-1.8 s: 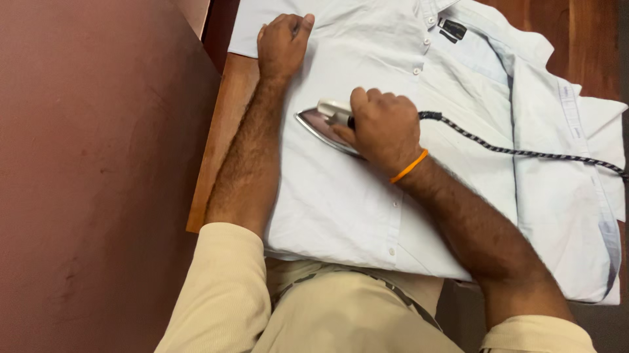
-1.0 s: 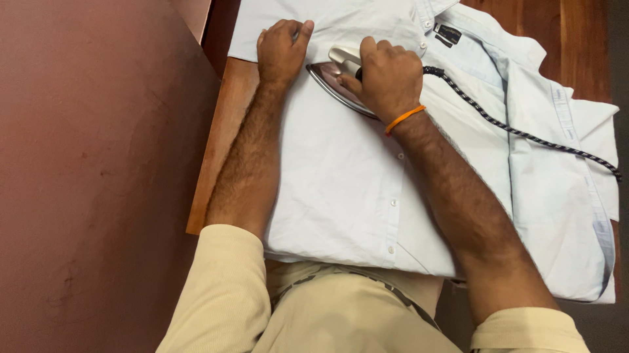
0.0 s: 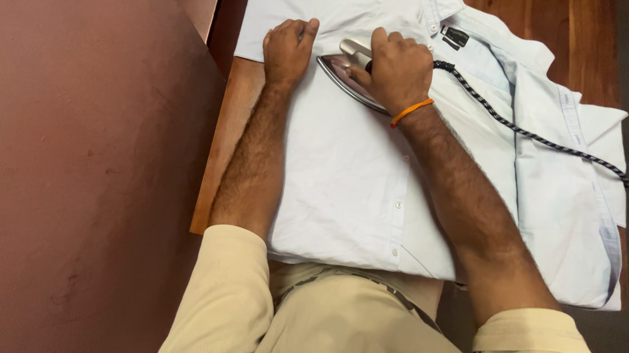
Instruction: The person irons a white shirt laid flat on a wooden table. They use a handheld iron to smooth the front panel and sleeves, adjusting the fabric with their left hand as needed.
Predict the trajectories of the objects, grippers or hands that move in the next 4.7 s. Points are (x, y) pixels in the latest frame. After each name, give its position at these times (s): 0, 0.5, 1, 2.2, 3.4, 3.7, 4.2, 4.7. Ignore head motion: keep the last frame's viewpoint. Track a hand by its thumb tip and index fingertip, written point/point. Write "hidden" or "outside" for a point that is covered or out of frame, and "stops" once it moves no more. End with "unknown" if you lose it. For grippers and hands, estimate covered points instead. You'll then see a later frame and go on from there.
cream and chrome iron: (368, 78) (355, 142) (353, 130) (350, 164) (342, 161) (353, 129) (358, 131) (353, 140)
left hand: (315, 22)/(306, 39) (314, 22)/(306, 33) (315, 20)/(307, 32) (313, 18)/(306, 32) (317, 54)/(309, 29) stops
right hand: (348, 72)/(381, 54) (335, 142)/(364, 124) (333, 128)/(363, 110) (332, 170)/(358, 150) (319, 164)/(344, 144) (338, 134)/(352, 96) (347, 119)/(361, 81) (330, 141)/(357, 123)

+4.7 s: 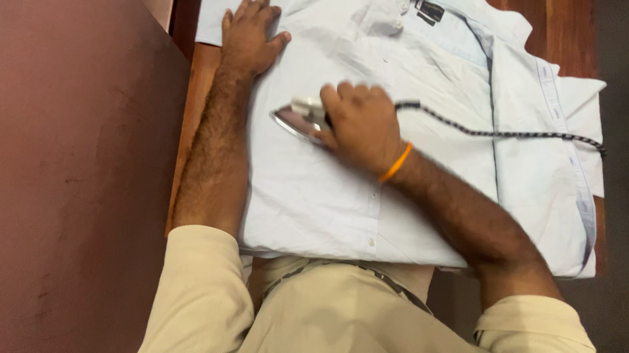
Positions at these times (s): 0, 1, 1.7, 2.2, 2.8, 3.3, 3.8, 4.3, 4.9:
cream and chrome iron: (328, 126) (335, 102) (310, 169) (333, 107) (327, 131) (320, 161) (327, 128) (319, 165) (337, 116)
right hand: (305, 128)/(331, 108) (310, 98)/(338, 77) (290, 175)/(305, 153) (314, 109)/(317, 54) (311, 131)/(318, 91) (306, 168)/(319, 145) (309, 130)/(332, 110) (307, 172)/(319, 150) (323, 120)/(333, 91)

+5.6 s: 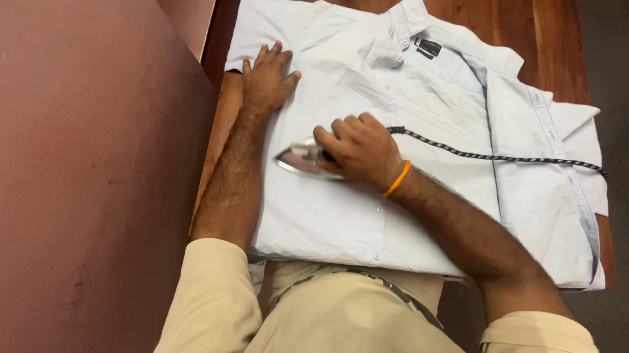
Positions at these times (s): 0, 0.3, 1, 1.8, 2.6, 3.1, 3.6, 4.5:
cream and chrome iron: (330, 159) (341, 132) (326, 182) (339, 110) (333, 163) (338, 130) (326, 184) (352, 115)
right hand: (315, 158)/(322, 130) (325, 132)/(330, 99) (315, 188)/(318, 168) (325, 108)/(345, 88) (315, 169)/(336, 147) (318, 131)/(335, 104) (323, 179)/(323, 167) (339, 119)/(357, 81)

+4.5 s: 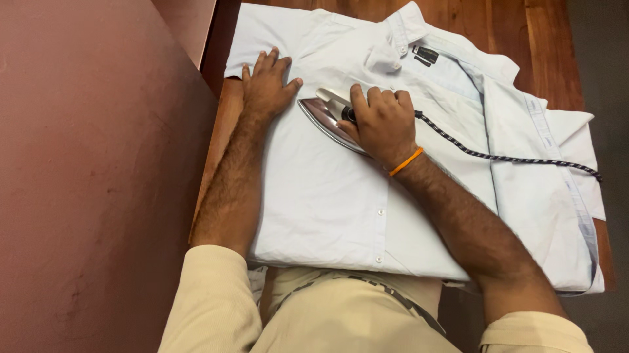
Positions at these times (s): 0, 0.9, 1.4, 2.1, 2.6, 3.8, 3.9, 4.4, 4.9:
cream and chrome iron: (350, 122) (330, 151) (330, 151) (331, 149) (333, 143) (346, 126) stops
right hand: (338, 126)/(356, 88) (319, 153)/(340, 131) (320, 151)/(341, 127) (319, 151)/(341, 129) (322, 145)/(341, 121) (391, 50)/(404, 13) (389, 58)/(397, 20) (393, 52)/(399, 32) (419, 22)/(424, 7)

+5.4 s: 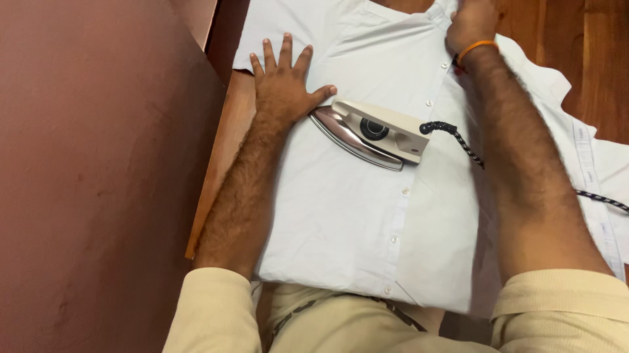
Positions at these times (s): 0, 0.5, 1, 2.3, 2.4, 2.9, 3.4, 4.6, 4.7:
cream and chrome iron: (369, 134) (367, 132) (348, 103) (369, 84) (377, 70) (366, 83) (375, 63) (355, 158) (356, 159)
left hand: (335, 90)/(306, 47) (336, 89)/(306, 45) (301, 46)/(291, 24) (407, 188)/(415, 149) (410, 189)/(420, 144) (409, 194)/(414, 149) (408, 191)/(419, 144) (314, 76)/(307, 44) (312, 70)/(304, 48)
right hand: (459, 16)/(464, 8) (369, 145)/(381, 95) (320, 88)/(352, 77) (360, 89)/(380, 47) (364, 78)/(387, 41) (350, 87)/(377, 51) (358, 71)/(385, 33) (339, 161)/(358, 136) (340, 159)/(357, 136)

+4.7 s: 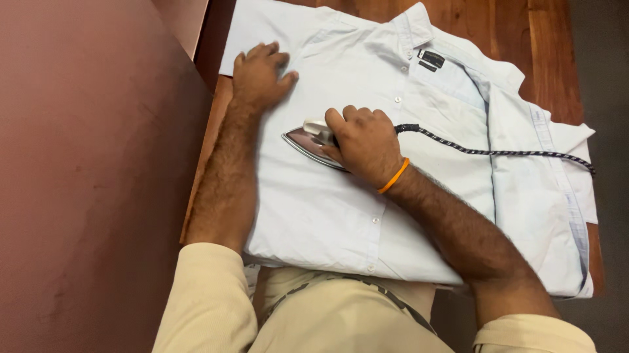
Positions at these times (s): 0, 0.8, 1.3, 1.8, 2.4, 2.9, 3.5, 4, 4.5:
cream and chrome iron: (336, 146) (330, 177) (332, 168) (438, 120) (519, 135) (517, 135) (517, 135) (517, 135) (519, 129)
left hand: (295, 73)/(286, 54) (292, 75)/(279, 50) (221, 58)/(212, 65) (240, 19)/outside (310, 90)/(309, 85) (316, 100)/(311, 75) (321, 102)/(310, 77) (317, 101)/(308, 63) (297, 98)/(294, 65)
right hand: (323, 150)/(337, 126) (318, 175)/(331, 159) (316, 166)/(332, 150) (416, 110)/(449, 94) (468, 115)/(508, 82) (390, 91)/(413, 53) (453, 288)/(455, 254) (372, 240)/(371, 184) (495, 127)/(549, 97)

